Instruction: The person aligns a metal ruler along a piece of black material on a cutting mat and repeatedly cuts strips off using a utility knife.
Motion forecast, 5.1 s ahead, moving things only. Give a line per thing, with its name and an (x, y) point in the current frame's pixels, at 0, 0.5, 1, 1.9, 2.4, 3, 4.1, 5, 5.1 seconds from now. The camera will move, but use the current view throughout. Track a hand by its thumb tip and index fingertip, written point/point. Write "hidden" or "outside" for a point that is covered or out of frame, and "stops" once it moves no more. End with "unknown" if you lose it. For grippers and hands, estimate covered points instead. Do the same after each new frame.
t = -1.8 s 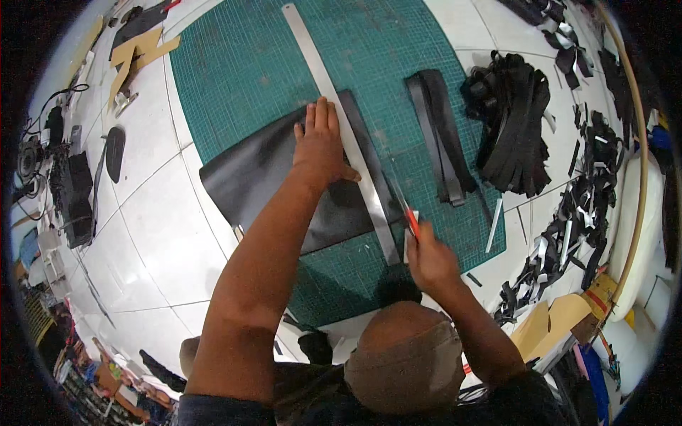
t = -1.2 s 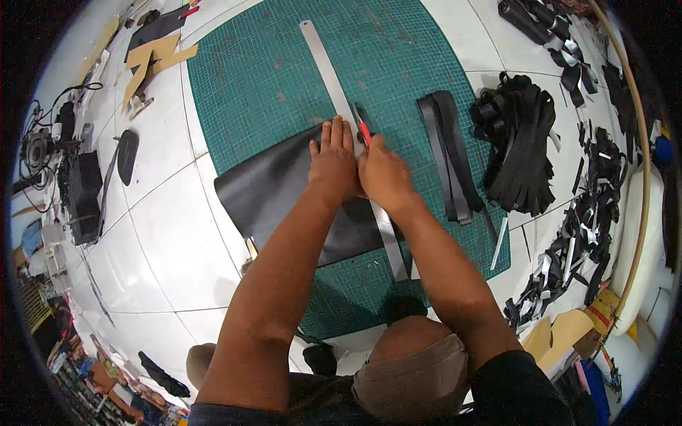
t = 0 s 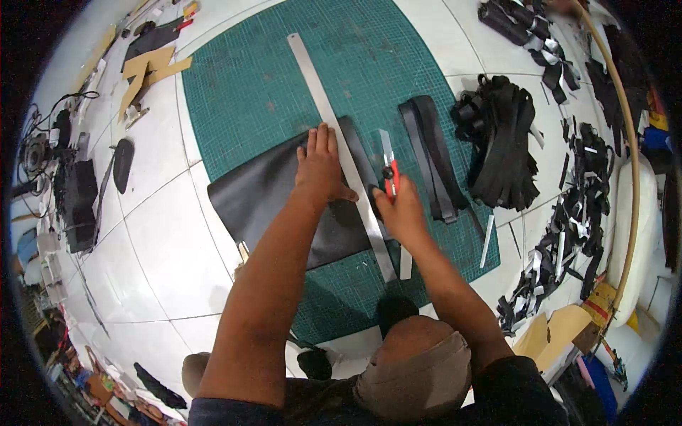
red utility knife: (391, 174) (389, 167) (460, 150) (462, 104) (600, 323) (376, 239) (343, 143) stops
black leather strip: (364, 168) (366, 165) (434, 158) hidden hidden hidden hidden hidden hidden
left hand: (352, 200)/(327, 128) (349, 200)/(324, 129) (349, 201)/(325, 127) (261, 145)/(252, 105) (289, 212)/(282, 180) (329, 170)/(319, 138) (315, 165)/(303, 133) (276, 184)/(253, 155) (276, 184)/(252, 154)
right hand: (376, 194)/(390, 188) (373, 195)/(387, 176) (439, 174)/(452, 156) (436, 111)/(450, 114) (599, 315)/(597, 286) (372, 254)/(388, 241) (327, 153)/(343, 143) (330, 155)/(345, 155) (330, 156)/(346, 158)

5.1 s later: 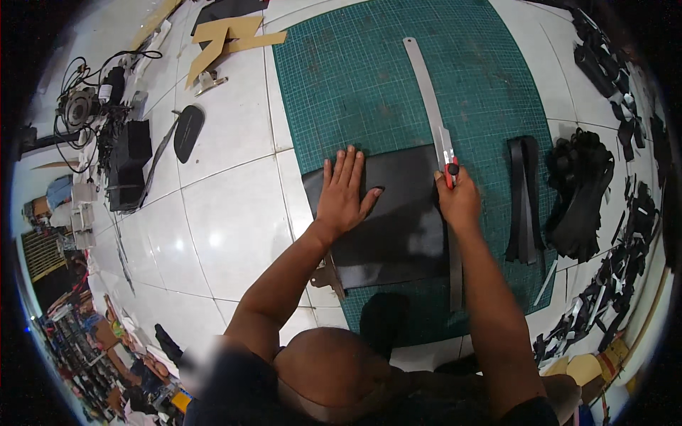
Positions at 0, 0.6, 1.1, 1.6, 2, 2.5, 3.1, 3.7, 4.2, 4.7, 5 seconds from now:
red utility knife: (451, 167) (492, 226) (450, 282) (465, 276) (491, 269) (472, 153) (471, 156) (469, 154) (463, 150) (471, 204) (477, 255)
long metal ruler: (444, 169) (453, 181) (441, 181) (432, 183) (439, 182) (439, 182) (438, 179) (438, 180) stops
small white rectangular template: (493, 292) (493, 292) (493, 292) (493, 292) (489, 276) (461, 179) (457, 175) (455, 175) (454, 176) (460, 226) (462, 271)
left hand: (377, 189)/(357, 152) (417, 182)/(404, 143) (443, 197)/(434, 152) (429, 208)/(428, 153) (439, 212)/(428, 148) (436, 213)/(431, 150) (435, 213)/(430, 151) (437, 213)/(431, 151) (435, 211)/(429, 149) stops
right hand: (437, 174)/(449, 178) (474, 231)/(487, 227) (443, 289)/(456, 279) (456, 281)/(470, 274) (477, 271)/(491, 267) (451, 160)/(465, 160) (448, 162)/(464, 164) (447, 162)/(463, 163) (444, 159)/(462, 159) (455, 215)/(472, 208) (459, 261)/(472, 260)

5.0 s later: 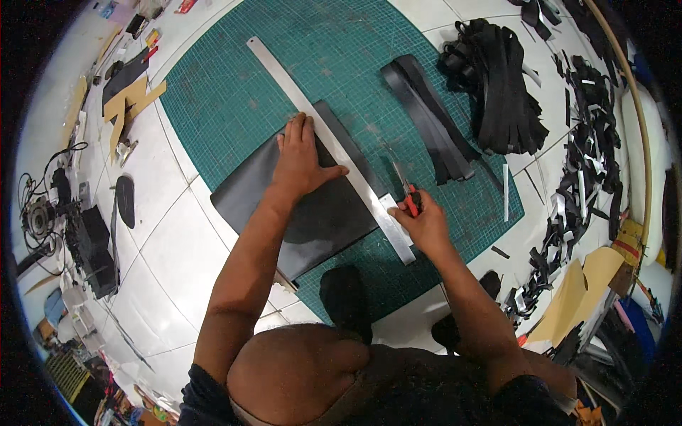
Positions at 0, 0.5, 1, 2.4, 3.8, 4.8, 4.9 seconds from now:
red utility knife: (409, 196) (406, 201) (431, 209) (420, 257) (333, 129) (422, 206) (412, 165)
small white rectangular template: (395, 218) (396, 220) (409, 228) (401, 231) stops
right hand: (391, 210)/(408, 204) (391, 210)/(407, 205) (415, 217)/(429, 206) (425, 268)/(430, 259) (340, 147)/(349, 137) (418, 231)/(431, 221) (397, 188)/(411, 179)

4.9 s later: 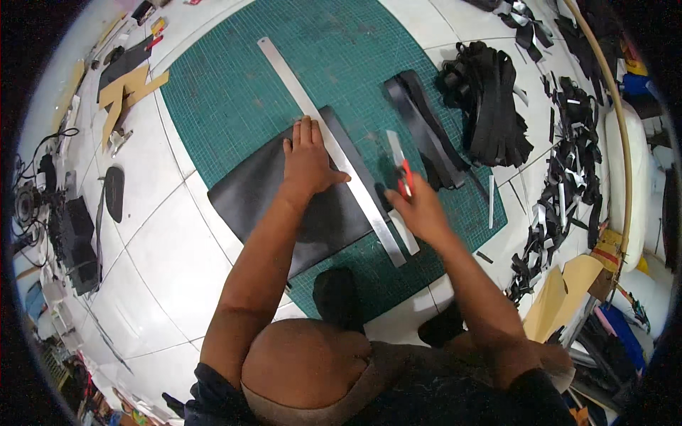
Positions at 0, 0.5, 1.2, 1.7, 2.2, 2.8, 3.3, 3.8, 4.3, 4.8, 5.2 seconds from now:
red utility knife: (405, 173) (380, 158) (339, 134) (330, 130) (370, 153) (362, 156) (475, 128) (417, 183) (377, 237) (400, 227) (416, 197)
long metal ruler: (337, 150) (337, 150) (337, 150) (337, 150) (337, 150) (337, 150) (337, 150) (325, 150) stops
black leather strip: (358, 162) (358, 162) (358, 162) (358, 162) (347, 137) (347, 137) (434, 124) hidden hidden hidden hidden
left hand: (344, 176)/(312, 116) (342, 179)/(309, 120) (338, 174)/(311, 122) (339, 175)/(310, 121) (342, 180)/(310, 121) (341, 179)/(308, 121) (341, 180)/(310, 122) (335, 182)/(313, 121) (334, 183)/(313, 125) (329, 181)/(305, 128) (334, 182)/(304, 128)
right hand: (391, 193)/(403, 186) (365, 179)/(379, 170) (342, 154)/(352, 147) (338, 146)/(344, 137) (366, 177)/(380, 161) (360, 177)/(372, 158) (447, 153)/(459, 141) (400, 203)/(413, 188) (372, 252)/(384, 238) (388, 235)/(401, 226) (398, 214)/(413, 200)

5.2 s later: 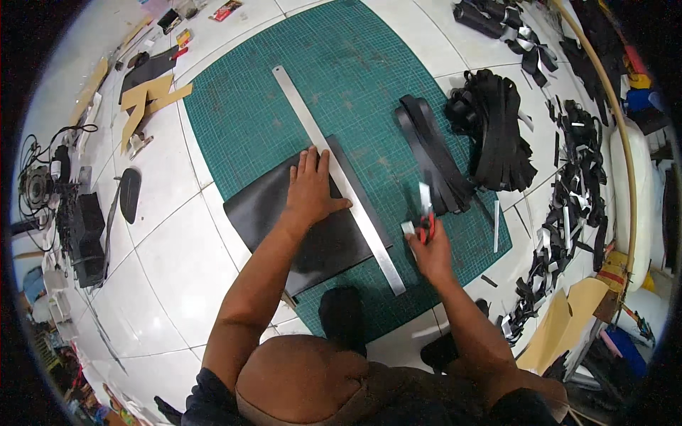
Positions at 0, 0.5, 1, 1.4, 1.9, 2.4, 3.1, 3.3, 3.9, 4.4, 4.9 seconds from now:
red utility knife: (427, 222) (360, 131) (357, 132) (372, 170) (405, 226) (403, 226) (403, 225) (403, 225) (431, 220) (343, 159) (343, 170)
small white rectangular template: (411, 236) (339, 156) (335, 151) (351, 182) (391, 239) (398, 242) (399, 242) (398, 243) (413, 245) hidden hidden
right hand: (409, 237)/(424, 224) (340, 152)/(358, 141) (338, 153)/(356, 144) (358, 188)/(375, 175) (387, 241)/(401, 231) (385, 240)/(399, 233) (385, 241)/(397, 233) (385, 240)/(397, 232) (415, 231)/(432, 225) (347, 175)/(356, 170) (347, 186)/(356, 175)

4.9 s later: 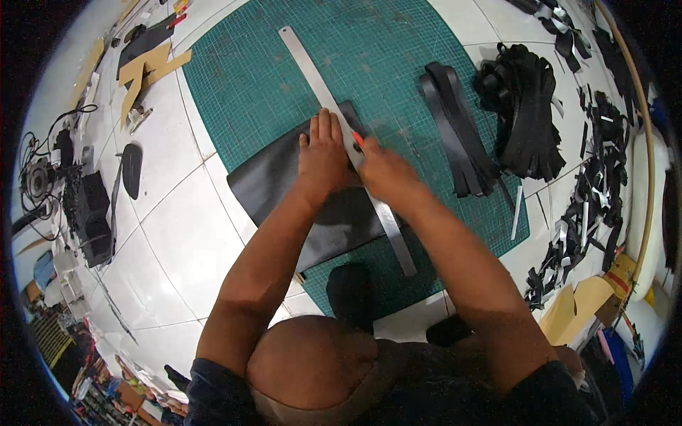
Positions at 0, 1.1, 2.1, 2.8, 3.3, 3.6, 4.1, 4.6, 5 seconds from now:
red utility knife: (358, 140) (356, 123) (422, 259) (412, 169) (464, 146) (435, 196) (391, 245) (434, 215) (408, 144)
small white rectangular template: hidden hidden (426, 253) (426, 253) (426, 253) (426, 253) (426, 253) (425, 236) (375, 184)
black leather strip: (351, 113) (351, 113) (351, 113) (385, 149) (442, 132) (436, 138) hidden hidden hidden
left hand: (355, 174)/(329, 112) (359, 173)/(331, 112) (357, 181)/(326, 113) (366, 185)/(334, 114) (363, 183)/(333, 113) (360, 185)/(338, 114) (354, 185)/(332, 121) stops
right hand: (362, 157)/(372, 145) (358, 144)/(370, 136) (425, 275)/(435, 267) (395, 189)/(413, 177) (451, 168)/(468, 159) (416, 215)/(433, 208) (384, 260)/(397, 247) (425, 226)/(438, 217) (383, 165)/(402, 146)

